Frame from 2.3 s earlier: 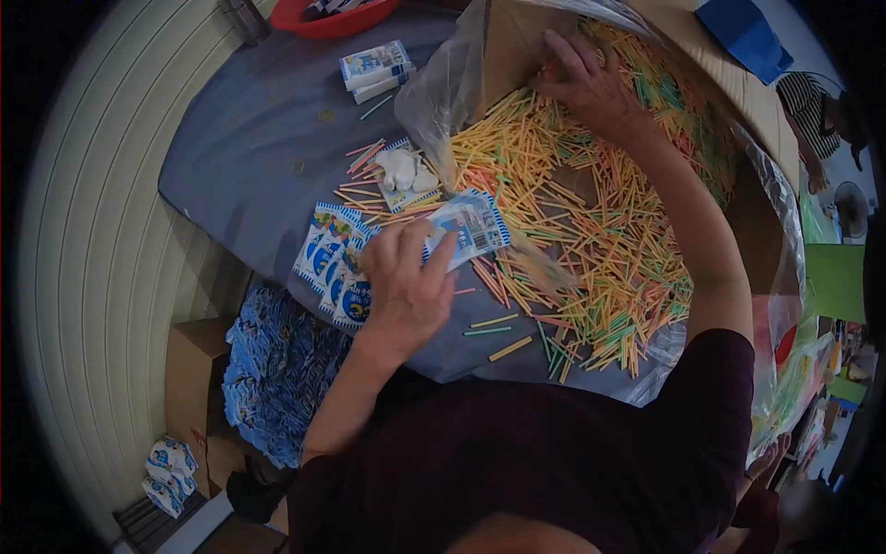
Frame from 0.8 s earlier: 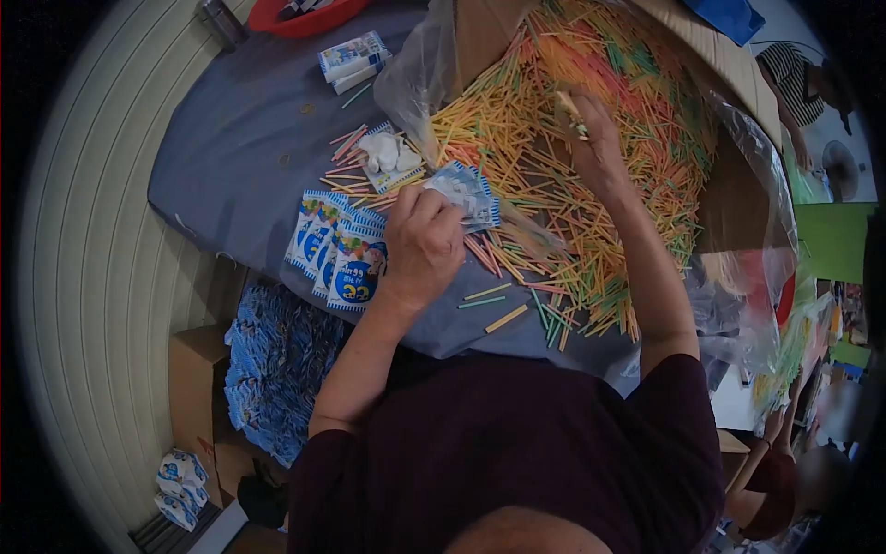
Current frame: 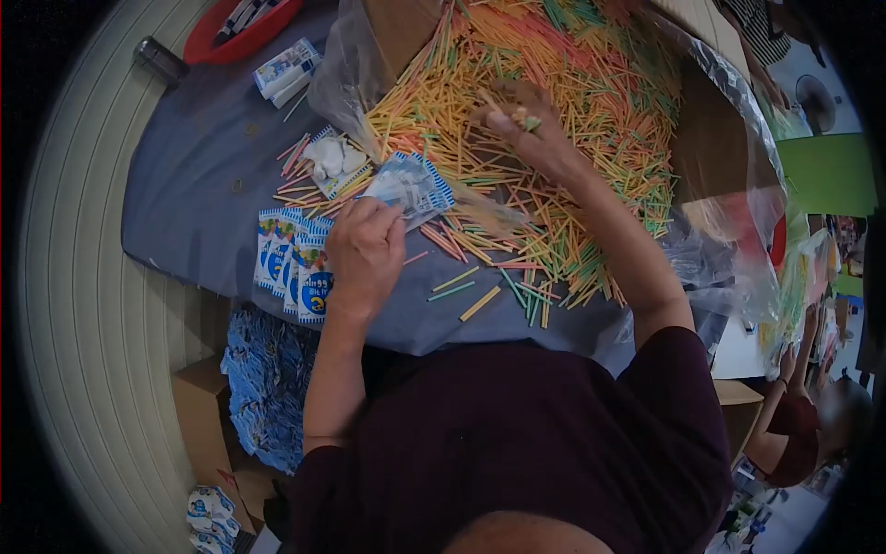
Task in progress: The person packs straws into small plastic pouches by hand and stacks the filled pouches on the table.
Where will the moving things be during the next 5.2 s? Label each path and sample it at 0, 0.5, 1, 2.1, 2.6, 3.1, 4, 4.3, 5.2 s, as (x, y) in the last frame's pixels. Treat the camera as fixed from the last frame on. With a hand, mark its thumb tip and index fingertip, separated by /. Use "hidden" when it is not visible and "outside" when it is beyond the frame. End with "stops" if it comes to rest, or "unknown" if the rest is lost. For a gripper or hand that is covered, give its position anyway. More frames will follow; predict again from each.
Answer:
blue and white plastic pouch: (404, 191) (490, 150) (506, 142) (502, 134) (462, 248) (436, 264) (426, 276) (424, 278) (380, 307)
bunch of colored straws: (512, 114) (553, 120) (560, 120) (505, 132) (459, 248) (444, 264) hidden hidden hidden
left hand: (395, 222)/(396, 214) (487, 169)/(482, 154) (495, 165)/(495, 151) (496, 150)/(503, 130) (453, 253)/(452, 223) (412, 268)/(425, 251) (427, 285)/(428, 261) (426, 296)/(413, 272) (390, 318)/(384, 297)
right hand: (486, 117)/(482, 115) (570, 75)/(490, 75) (532, 92)/(494, 110) (505, 138)/(466, 96) (483, 235)/(462, 230) (524, 156)/(521, 147) (445, 275)/(435, 264) (441, 270)/(429, 264) (419, 324)/(401, 297)

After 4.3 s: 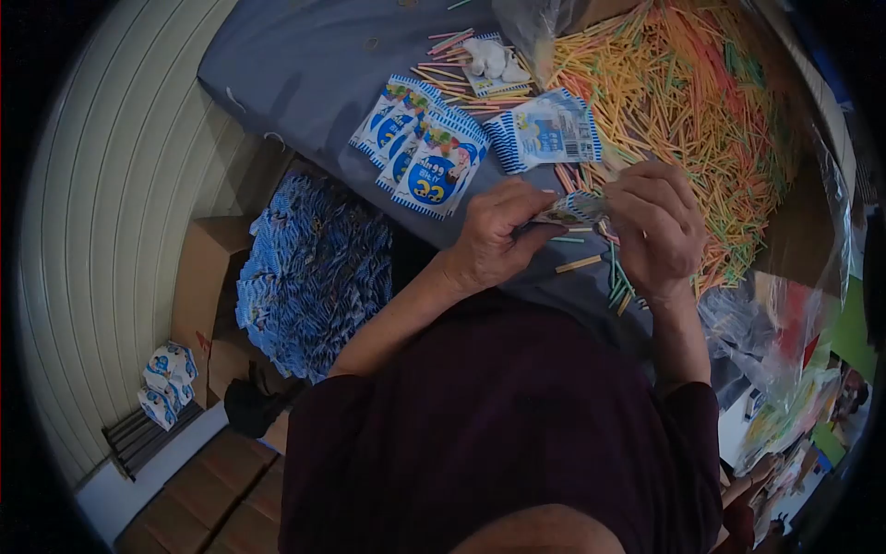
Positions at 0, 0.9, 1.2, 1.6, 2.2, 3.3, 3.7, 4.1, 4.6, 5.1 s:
blue and white plastic pouch: (573, 211) (515, 220) (450, 154) (457, 156) stops
blue and white plastic pouch: (552, 130) (552, 130) (552, 130) (552, 130) (563, 114) (566, 126) (643, 141) (669, 157) (673, 188) (495, 210)
bunch of colored straws: hidden hidden hidden hidden (670, 27) (701, 133) (759, 167) (715, 164) hidden hidden
left hand: (552, 231)/(558, 200) (508, 236)/(519, 211) (446, 184)/(443, 156) (511, 173)/(523, 126) (557, 148)/(550, 155) (549, 138)/(549, 133) (624, 157)/(619, 148) (668, 164)/(675, 151) (677, 209)/(691, 176) (507, 222)/(510, 203)
right hand: (602, 210)/(605, 198) (559, 251)/(554, 216) (645, 116)/(631, 84) (640, 36)/(619, 24) (663, 34)/(659, 14) (693, 105)/(668, 126) (798, 158)/(748, 135) (719, 152)/(665, 98) (708, 157)/(662, 116) (624, 212)/(615, 142)

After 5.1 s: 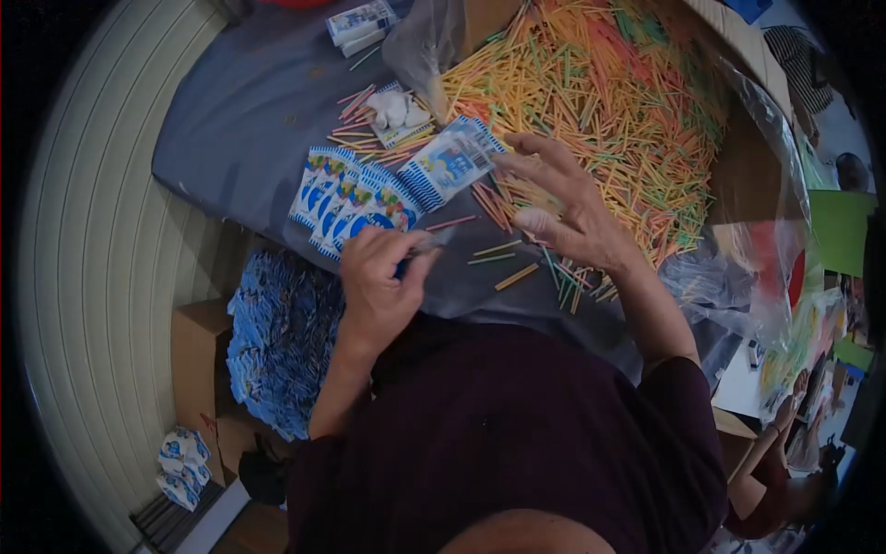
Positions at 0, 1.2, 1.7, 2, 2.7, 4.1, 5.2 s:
blue and white plastic pouch: (415, 249) (367, 224) stops
blue and white plastic pouch: (454, 161) (454, 145) (464, 144) (468, 148) (471, 157) (538, 149) (551, 192)
bunch of colored straws: hidden (532, 25) (616, 81) (634, 115) (579, 111) (630, 126) hidden
left hand: (429, 258)/(425, 241) (457, 188)/(457, 185) (466, 176)/(463, 170) (465, 175)/(462, 169) (459, 171)/(452, 175) (536, 177)/(520, 169) (564, 166)/(576, 159)
right hand: (518, 220)/(501, 156) (538, 25)/(518, 17) (615, 69)/(608, 78) (622, 94)/(625, 116) (579, 116)/(574, 103) (658, 98)/(600, 111) (555, 182)/(532, 119)

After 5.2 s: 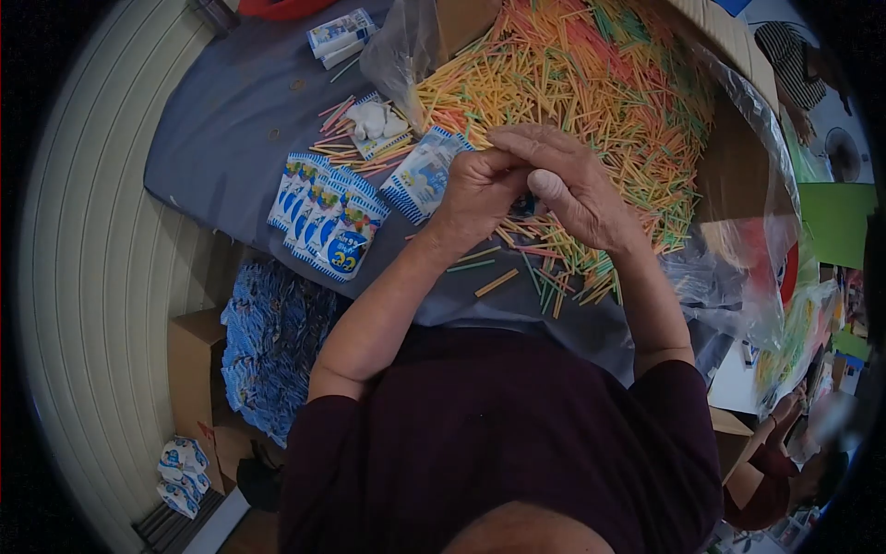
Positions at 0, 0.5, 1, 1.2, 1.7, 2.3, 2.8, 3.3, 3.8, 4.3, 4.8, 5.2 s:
blue and white plastic pouch: (523, 198) (504, 186) (451, 233) (347, 232) (340, 242) stops
blue and white plastic pouch: (426, 172) (426, 172) (426, 172) (426, 172) (441, 160) (442, 156) (432, 152) (430, 152) (422, 152) (436, 156) (439, 161) (488, 146)
bunch of colored straws: hidden hidden hidden hidden hidden hidden hidden hidden hidden (567, 57) (586, 101) (557, 113)
left hand: (537, 171)/(549, 163) (486, 170)/(495, 168) (446, 255)/(440, 214) (350, 243)/(346, 210) (441, 204)/(439, 186) (440, 192)/(434, 189) (437, 184)/(433, 187) (440, 182)/(436, 178) (430, 187)/(430, 185) (429, 180)/(429, 175) (427, 180)/(424, 177) (481, 165)/(474, 156)
right hand: (524, 189)/(501, 126) (544, 183)/(530, 155) (468, 249)/(454, 222) (441, 266)/(416, 240) (600, 76)/(594, 69) (575, 97)/(599, 86) (579, 92)/(588, 81) outside outside (559, 40)/(544, 58) (602, 72)/(559, 90) (553, 88)/(493, 108)

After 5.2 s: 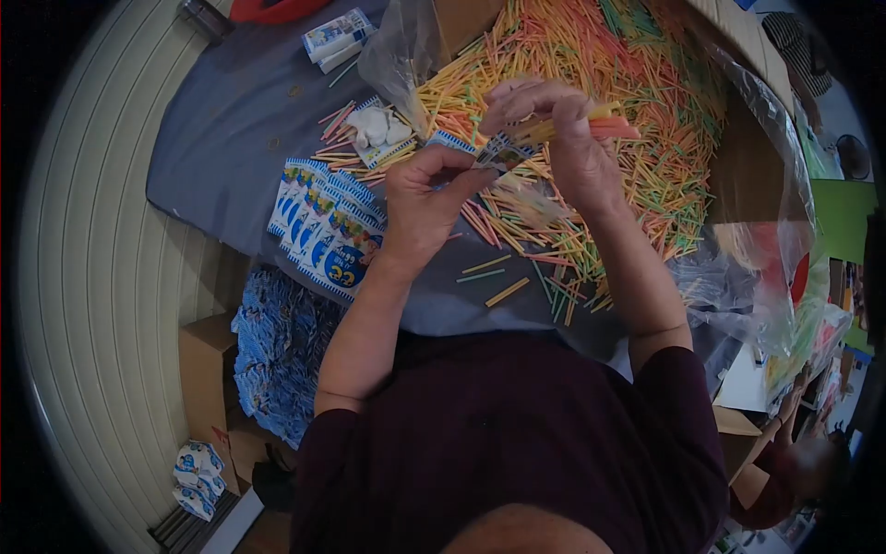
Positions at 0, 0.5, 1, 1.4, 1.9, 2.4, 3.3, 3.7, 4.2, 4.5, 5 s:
blue and white plastic pouch: (496, 157) (510, 154) (530, 119) (535, 130) (533, 151) (520, 158) (353, 244) (347, 260) stops
blue and white plastic pouch: (443, 145) (443, 145) (443, 145) (443, 145) (443, 145) (443, 145) (443, 145) (443, 145) (436, 152) (421, 163) (445, 173)
bunch of colored straws: (570, 126) (568, 127) (532, 108) hidden hidden hidden hidden hidden hidden hidden hidden
left hand: (489, 177)/(482, 167) (497, 174)/(491, 160) (519, 148)/(523, 125) (510, 156)/(512, 138) (507, 174)/(507, 162) (488, 180)/(498, 163) (347, 266)/(348, 239) (398, 228)/(398, 203) (447, 211)/(447, 201) (442, 202)/(440, 201) (443, 198)/(444, 196)
right hand: (566, 101)/(500, 119) (556, 106)/(496, 115) (551, 72)/(501, 50) (552, 87)/(532, 58) (597, 101)/(565, 65) (549, 163)/(530, 82) (408, 270)/(387, 241) (543, 24)/(547, 20) outside outside (594, 64)/(586, 62)

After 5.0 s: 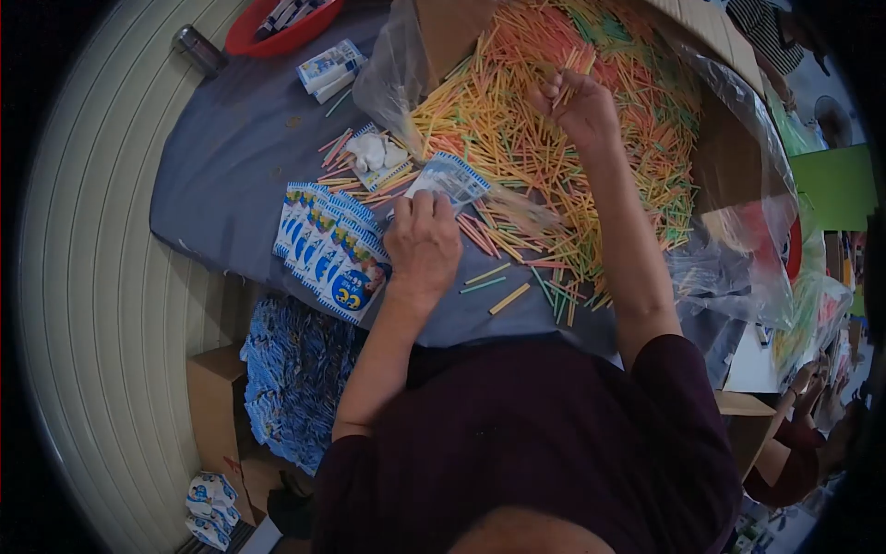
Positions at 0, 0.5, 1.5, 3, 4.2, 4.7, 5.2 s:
blue and white plastic pouch: (443, 186) (444, 188) (440, 193) (508, 167) (488, 179) (460, 216) (357, 261)
bunch of colored straws: (569, 80) (537, 101) (550, 83) (555, 123) hidden hidden hidden
left hand: (442, 213)/(442, 211) (443, 220)/(441, 225) (435, 224)/(435, 220) (496, 189)/(492, 172) (509, 178)/(507, 159) (476, 235)/(469, 205) (361, 264)/(354, 243)
right hand: (570, 75)/(562, 74) (525, 112)/(518, 111) (538, 79)/(538, 103) (549, 106)/(489, 119) (489, 160)/(448, 127) (482, 217)/(467, 197) (454, 235)/(441, 219)

